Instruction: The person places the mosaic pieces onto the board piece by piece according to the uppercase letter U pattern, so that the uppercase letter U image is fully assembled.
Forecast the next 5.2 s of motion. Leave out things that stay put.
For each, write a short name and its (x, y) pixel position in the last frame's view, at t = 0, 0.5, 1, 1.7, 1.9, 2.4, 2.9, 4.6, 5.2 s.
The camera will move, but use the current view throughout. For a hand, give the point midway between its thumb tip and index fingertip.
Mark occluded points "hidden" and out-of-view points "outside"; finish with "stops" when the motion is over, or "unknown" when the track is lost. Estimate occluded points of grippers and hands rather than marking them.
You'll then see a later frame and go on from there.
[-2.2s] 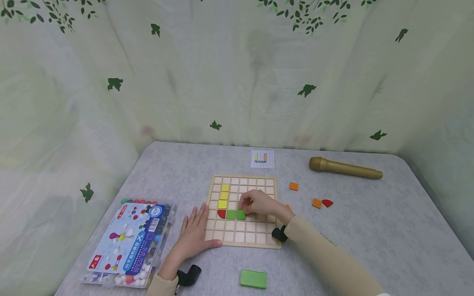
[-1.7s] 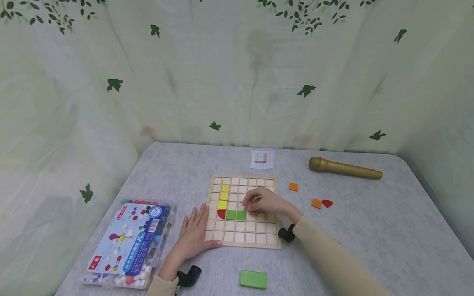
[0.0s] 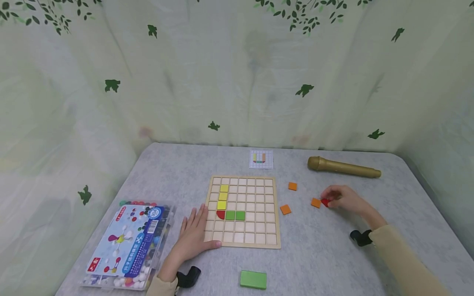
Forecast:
red quarter-circle tile: (325, 202) (328, 203) (314, 204) (265, 211) (256, 213) (250, 215) stops
right hand: (316, 201) (319, 203) (306, 200) (260, 206) (252, 210) (246, 212) (247, 211) (279, 209) (276, 206)

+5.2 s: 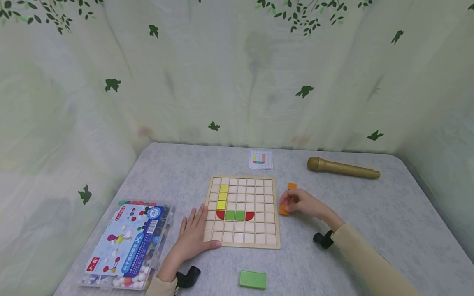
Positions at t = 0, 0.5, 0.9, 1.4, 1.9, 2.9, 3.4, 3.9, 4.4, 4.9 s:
orange square tile: (284, 210) (263, 206) (251, 206) stops
orange square tile: (315, 203) (315, 203) (315, 203) (315, 203) (315, 203) (315, 203) (315, 203) (315, 203) (304, 200) (278, 198)
right hand: (276, 206) (255, 202) (243, 203) (243, 203) (265, 196) (313, 195) (309, 200) (307, 203) (296, 197) (270, 196)

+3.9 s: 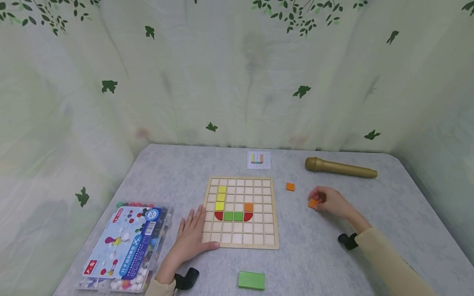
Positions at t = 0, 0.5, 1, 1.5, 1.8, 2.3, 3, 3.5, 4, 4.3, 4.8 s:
orange square tile: (313, 203) (302, 200) (276, 199) (255, 197) (249, 198) stops
right hand: (305, 203) (294, 197) (268, 196) (248, 194) (243, 195) (241, 195) (252, 188) (274, 179) (285, 181) (285, 184) (284, 187)

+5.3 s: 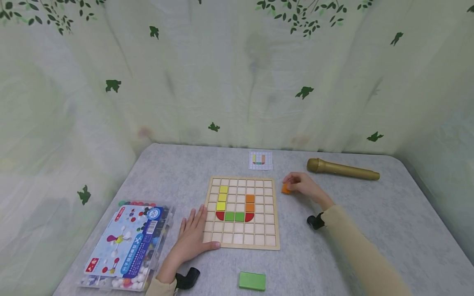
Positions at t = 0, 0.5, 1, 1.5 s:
orange square tile: (286, 189) (262, 188) (251, 189) (250, 190)
right hand: (278, 185) (255, 183) (244, 186) (244, 187)

